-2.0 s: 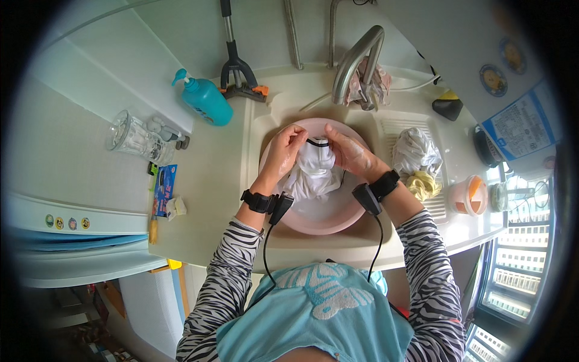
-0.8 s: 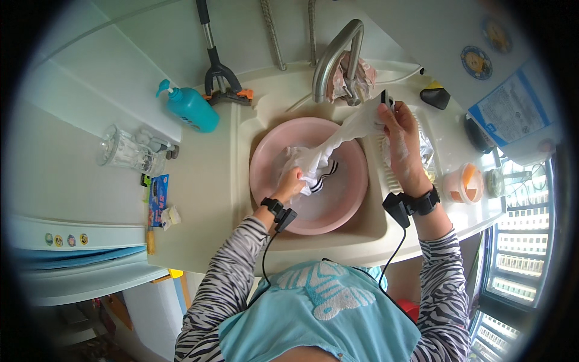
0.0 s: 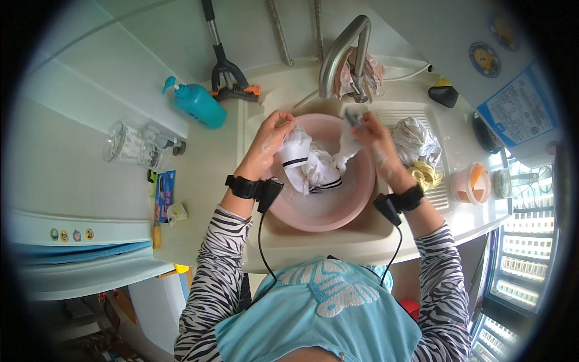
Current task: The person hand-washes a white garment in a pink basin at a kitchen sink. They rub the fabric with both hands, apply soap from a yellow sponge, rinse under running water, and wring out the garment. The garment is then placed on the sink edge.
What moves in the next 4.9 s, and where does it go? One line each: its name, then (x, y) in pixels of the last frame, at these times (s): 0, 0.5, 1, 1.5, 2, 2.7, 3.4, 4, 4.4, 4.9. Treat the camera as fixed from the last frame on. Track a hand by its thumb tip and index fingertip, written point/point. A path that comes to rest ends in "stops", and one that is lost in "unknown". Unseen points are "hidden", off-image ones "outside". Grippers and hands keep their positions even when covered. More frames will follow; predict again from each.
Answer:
white garment with black trim: (314, 165) (320, 162) (315, 168) (323, 181) (324, 177) (319, 174) (297, 170) (309, 178) (302, 181) (303, 184)
orange-yellow soap bar: (476, 180) (476, 180) (476, 180) (476, 180) (475, 180) (447, 170) (303, 160) (335, 154) (311, 156) (285, 157)
left hand: (293, 124)/(293, 121) (314, 155)/(314, 148) (291, 156)/(305, 158) (314, 162)/(325, 158) (311, 169)/(321, 163) (309, 169)/(325, 160) (300, 166)/(318, 158) (288, 166)/(294, 158) (284, 165)/(294, 156) (275, 169)/(298, 160)
right hand: (353, 130)/(354, 120) (326, 137)/(319, 138) (317, 135)/(317, 137) (306, 149)/(307, 146) (478, 182)/(486, 172) (424, 174)/(452, 156) (300, 170)/(321, 150) (329, 154)/(333, 160) (311, 171)/(323, 161) (288, 169)/(303, 158)

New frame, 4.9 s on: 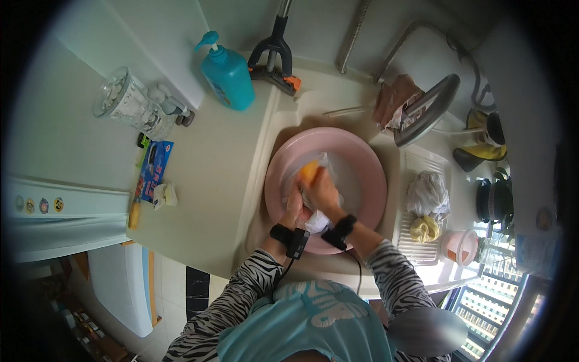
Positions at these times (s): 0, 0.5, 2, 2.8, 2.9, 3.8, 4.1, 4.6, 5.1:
white garment with black trim: (313, 201) (313, 192) (334, 183) (314, 171) (317, 172) (317, 166) (318, 167) (322, 186) (333, 196)
orange-yellow soap bar: (309, 172) (346, 187) (382, 186) (319, 184) (307, 197) (315, 182) (310, 188) (429, 235) (468, 246)
left hand: (289, 177)/(314, 173) (293, 172)/(309, 169) (291, 174)/(328, 168) (308, 191)/(324, 187) (302, 189)/(320, 185) (306, 184)/(318, 182) (303, 187)/(318, 183) (305, 179)/(320, 181) (336, 202)/(349, 195)
right hand: (301, 179)/(318, 171) (338, 171)/(338, 177) (393, 145)/(366, 162) (307, 191)/(326, 187) (297, 209)/(317, 189) (308, 190)/(320, 180) (303, 188)/(320, 183) (424, 227)/(432, 217) (469, 234)/(481, 229)

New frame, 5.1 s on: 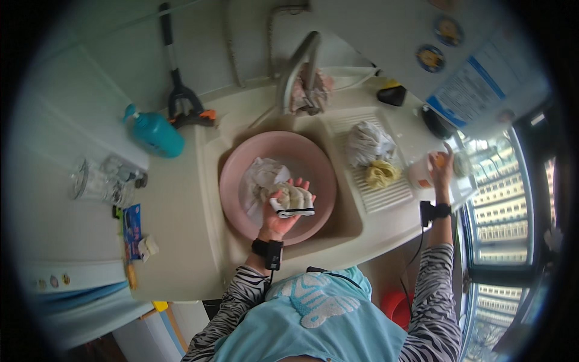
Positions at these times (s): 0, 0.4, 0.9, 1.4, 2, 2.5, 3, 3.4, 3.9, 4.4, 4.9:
white garment with black trim: (276, 187) (267, 183) (264, 183) (268, 183) (265, 182) (266, 181) (268, 183) (266, 180) (253, 186) (269, 186) (250, 192)
left hand: (280, 191)/(291, 180) (279, 183)/(292, 171) (279, 185)/(289, 177) (288, 184)/(297, 178) (279, 179)/(281, 178) (285, 190)/(291, 187) (284, 193)/(294, 190) (271, 175)/(276, 171) (274, 177)/(268, 161) (270, 175)/(263, 162) (271, 162)/(277, 169)
right hand: (432, 155)/(441, 144) (301, 184)/(304, 185) (285, 183)/(289, 174) (299, 171)/(296, 174) (297, 173)/(301, 172) (281, 190)/(283, 195) (282, 189)/(287, 192) (302, 156)/(302, 167) (293, 173)/(286, 170) (282, 183)/(287, 173) (275, 166)/(279, 172)

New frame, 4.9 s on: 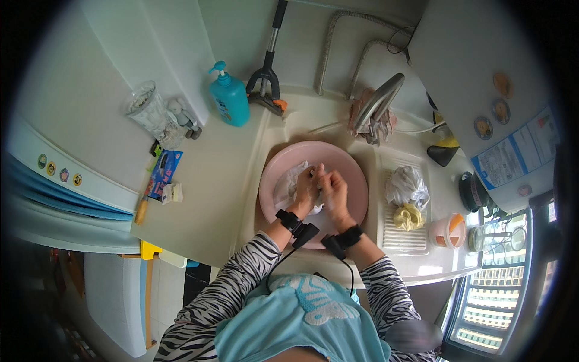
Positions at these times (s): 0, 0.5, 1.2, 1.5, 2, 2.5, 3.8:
white garment with black trim: (292, 186) (301, 180) (300, 181) (315, 184) (298, 184) (300, 182) (303, 184)
left hand: (322, 168)/(324, 177) (320, 183)/(325, 191) (321, 181)/(328, 187) (324, 173)/(326, 176) (326, 175)/(328, 184) (323, 174)/(330, 184) (326, 178)/(329, 187)
right hand: (325, 172)/(325, 179) (325, 171)/(324, 183) (320, 175)/(326, 180) (359, 164)/(345, 173) (334, 172)/(332, 182) (321, 169)/(323, 181) (323, 168)/(324, 181)

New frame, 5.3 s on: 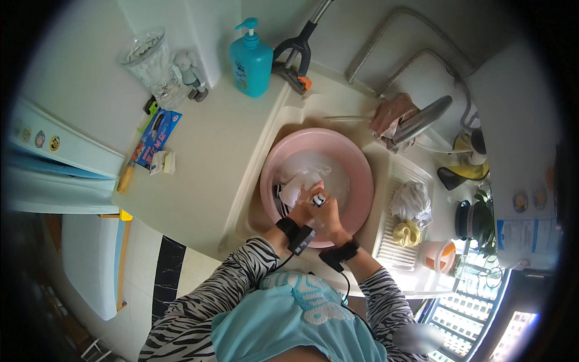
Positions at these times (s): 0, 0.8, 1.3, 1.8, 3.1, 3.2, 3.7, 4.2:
white garment with black trim: (299, 186) (301, 188) (298, 191) (307, 188) (304, 184) (302, 184) (325, 188) (337, 191)
left hand: (318, 185)/(327, 187) (316, 195)/(323, 201) (318, 194)/(326, 197) (325, 184)/(337, 190) (322, 192)/(328, 195) (327, 193)/(329, 192) (328, 194)/(321, 185) (337, 177)/(336, 176)
right hand: (312, 196)/(316, 192) (318, 193)/(323, 195) (316, 195)/(319, 198) (343, 177)/(339, 186) (321, 191)/(326, 185) (316, 191)/(322, 185) (372, 176)/(363, 175) (378, 181)/(382, 185)

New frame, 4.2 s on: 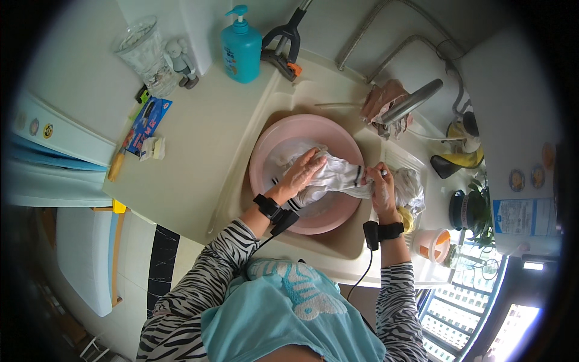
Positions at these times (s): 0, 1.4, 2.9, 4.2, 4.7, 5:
white garment with black trim: (327, 176) (298, 171) (319, 179) (302, 173) (306, 171) (316, 180)
left hand: (326, 161)/(326, 161) (307, 174)/(318, 178) (324, 161)/(321, 167) (311, 177)/(318, 181) (313, 171)/(320, 175) (309, 154)/(306, 148)
right hand: (369, 166)/(374, 170) (305, 174)/(310, 175) (339, 162)/(330, 162) (313, 176)/(319, 180) (315, 174)/(320, 181) (352, 164)/(345, 160)

